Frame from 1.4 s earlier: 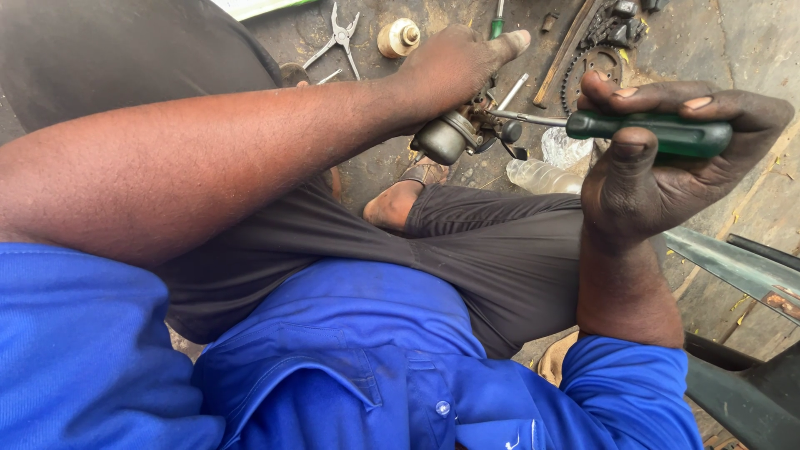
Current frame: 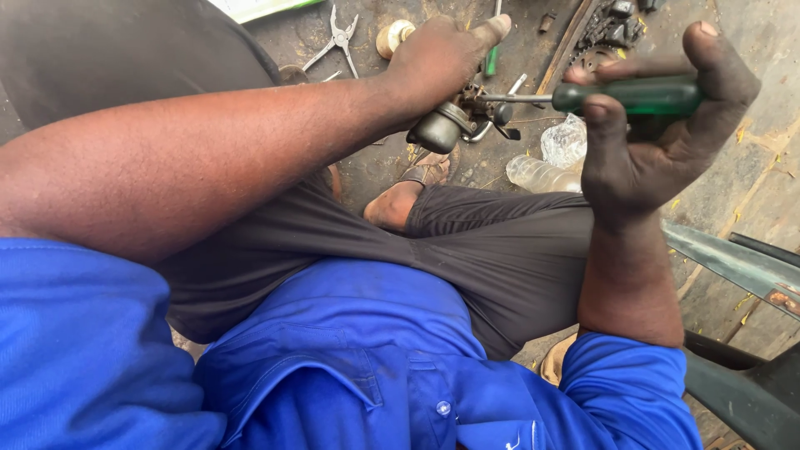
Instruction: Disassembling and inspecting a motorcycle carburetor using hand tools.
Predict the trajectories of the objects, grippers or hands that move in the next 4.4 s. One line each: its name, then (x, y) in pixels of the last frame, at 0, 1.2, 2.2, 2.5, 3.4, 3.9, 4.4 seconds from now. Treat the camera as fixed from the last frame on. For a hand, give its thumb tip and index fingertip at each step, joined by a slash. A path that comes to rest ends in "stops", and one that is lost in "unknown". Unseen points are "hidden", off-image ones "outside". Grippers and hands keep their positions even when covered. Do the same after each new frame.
left hand: (506, 26)/(466, 82) (500, 14)/(465, 73) (500, 17)/(467, 75) (499, 11)/(465, 73) (501, 4)/(463, 62) (506, 10)/(466, 71) (503, 5)/(473, 65)
right hand: (591, 103)/(700, 35) (583, 100)/(675, 36) (576, 105)/(660, 57) (570, 106)/(668, 43) (580, 101)/(660, 60) (582, 106)/(667, 61) (578, 110)/(657, 61)

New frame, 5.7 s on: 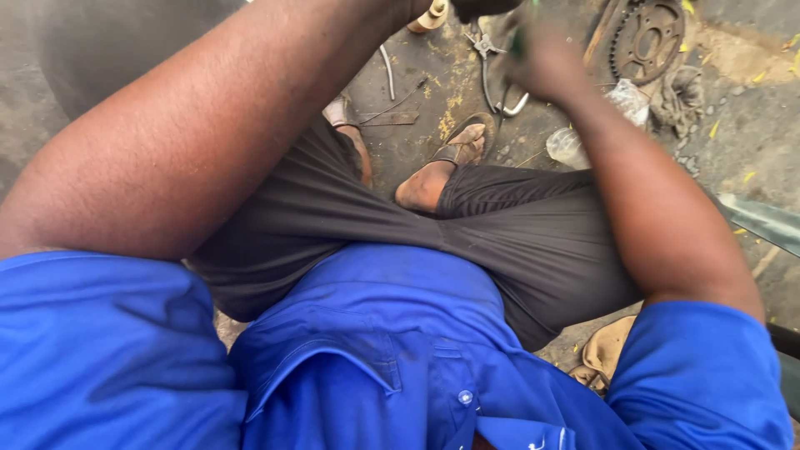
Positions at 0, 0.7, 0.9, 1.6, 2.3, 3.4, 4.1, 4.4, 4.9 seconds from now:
metal motorcycle carburetor: hidden hidden outside outside (507, 72) (476, 114) (464, 129) (461, 103) (459, 34)
short green-handled screwdriver: (518, 48) (500, 85) (493, 99) stops
large green-handled screwdriver: hidden hidden hidden outside outside (731, 125) (648, 140) (697, 86) (676, 78)
right hand: (512, 67)/(518, 39) (352, 56)/(357, 25) (367, 52)/(363, 47) outside outside (743, 137)/(765, 101) outside outside/(786, 67) (688, 114)/(746, 67)

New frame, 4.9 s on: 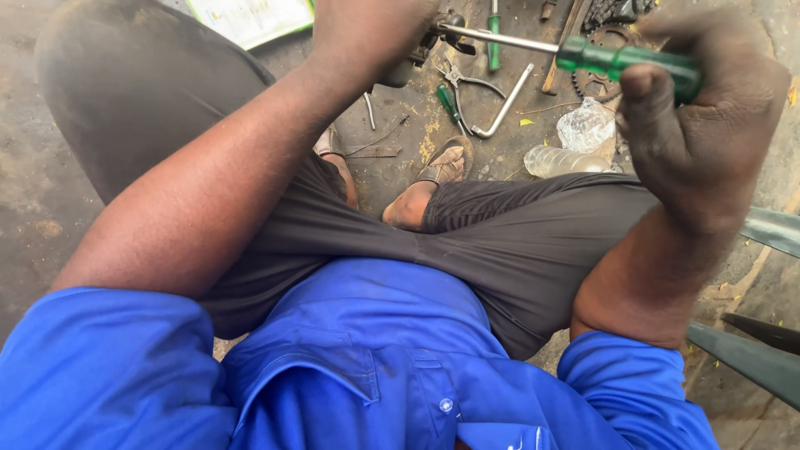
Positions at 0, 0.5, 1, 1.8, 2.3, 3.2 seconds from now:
metal motorcycle carburetor: (418, 48) (415, 33) (452, 120) (449, 144) (450, 157) (448, 133)
large green-handled screwdriver: (585, 55) (600, 28) (612, 99) (586, 112) (579, 118) (612, 65)
left hand: outside/(412, 20) (408, 21)/(414, 10) (472, 48)/(463, 58) (476, 100)/(481, 111) (476, 122)/(476, 127) (454, 97)/(456, 104)
right hand: (620, 88)/(668, 36) (668, 56)/(653, 53) outside/(768, 103) outside/(724, 98) outside/(704, 105) (799, 26)/(690, 72)

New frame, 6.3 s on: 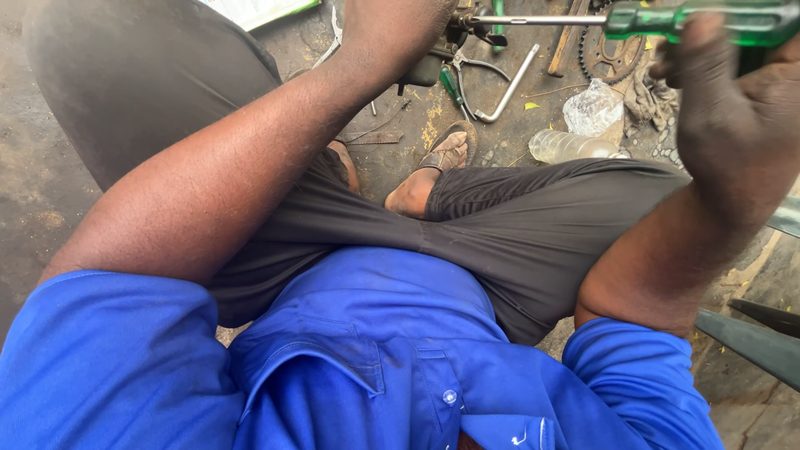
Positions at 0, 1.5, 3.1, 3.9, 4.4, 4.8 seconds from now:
large green-handled screwdriver: (638, 20) (570, 61) (557, 68) (578, 70) (578, 106) (613, 101)
right hand: (685, 38)/(686, 35) (511, 77)/(556, 50) (506, 72)/(522, 58) (524, 73)/(533, 60) (511, 103)/(540, 83) (536, 89)/(579, 65)

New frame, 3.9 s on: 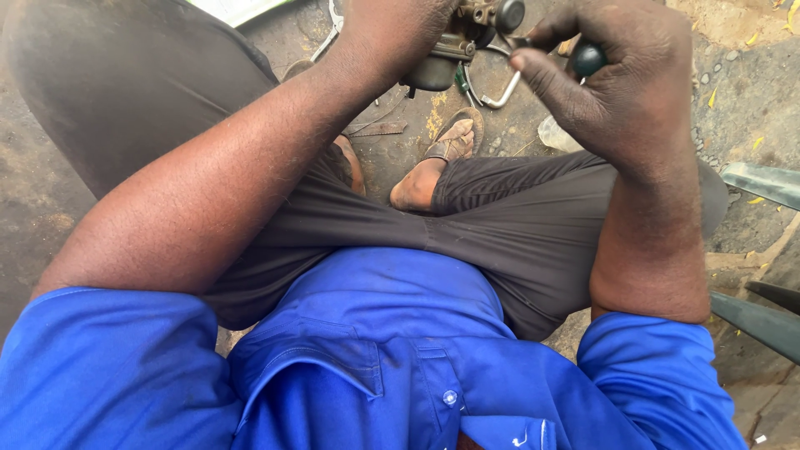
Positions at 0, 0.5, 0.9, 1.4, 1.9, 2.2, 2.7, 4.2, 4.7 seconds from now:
metal motorcycle carburetor: hidden (477, 1) (475, 5) (484, 14) (479, 8) (478, 9) (478, 13) (461, 29) (447, 35)
large green-handled screwdriver: (586, 58) (708, 72) outside outside hidden hidden outside hidden (564, 90)
right hand: (527, 63)/(536, 48) (512, 96)/(544, 74) (540, 80)/(587, 52) (556, 77)/(617, 47) (525, 104)/(557, 74) (520, 110)/(553, 79) (561, 66)/(619, 41) (519, 110)/(537, 68) (452, 104)/(453, 93)

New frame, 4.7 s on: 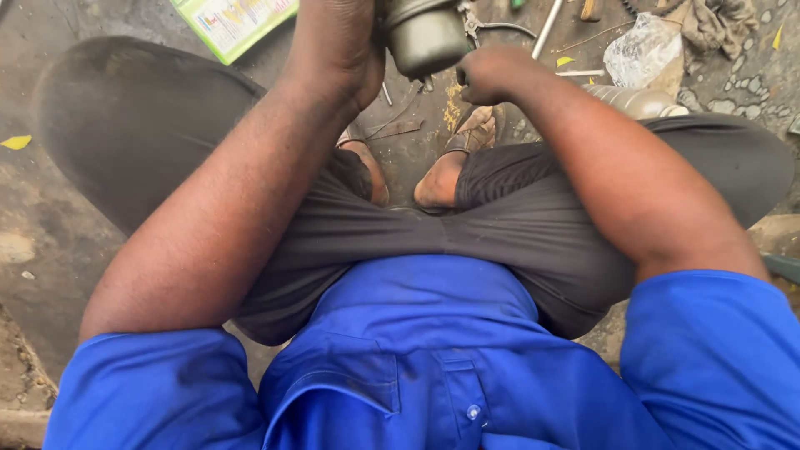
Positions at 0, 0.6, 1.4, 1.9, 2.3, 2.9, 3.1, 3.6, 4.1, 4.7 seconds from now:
metal motorcycle carburetor: (434, 30) (423, 36) (492, 100) (501, 93) (503, 92) (491, 51) (495, 53) (495, 38) stops
short green-handled screwdriver: hidden hidden hidden outside (666, 59) (604, 49) (602, 45) (592, 53) (590, 60) (586, 55)
large green-handled screwdriver: (560, 74) (511, 26) (511, 26) hidden hidden hidden hidden hidden hidden hidden
right hand: (468, 88)/(468, 76) (484, 47)/(479, 35) outside outside (592, 55)/(594, 36) (542, 46)/(542, 29) (535, 42)/(549, 31) (537, 51)/(545, 36) (533, 60)/(543, 36) (519, 57)/(543, 28)

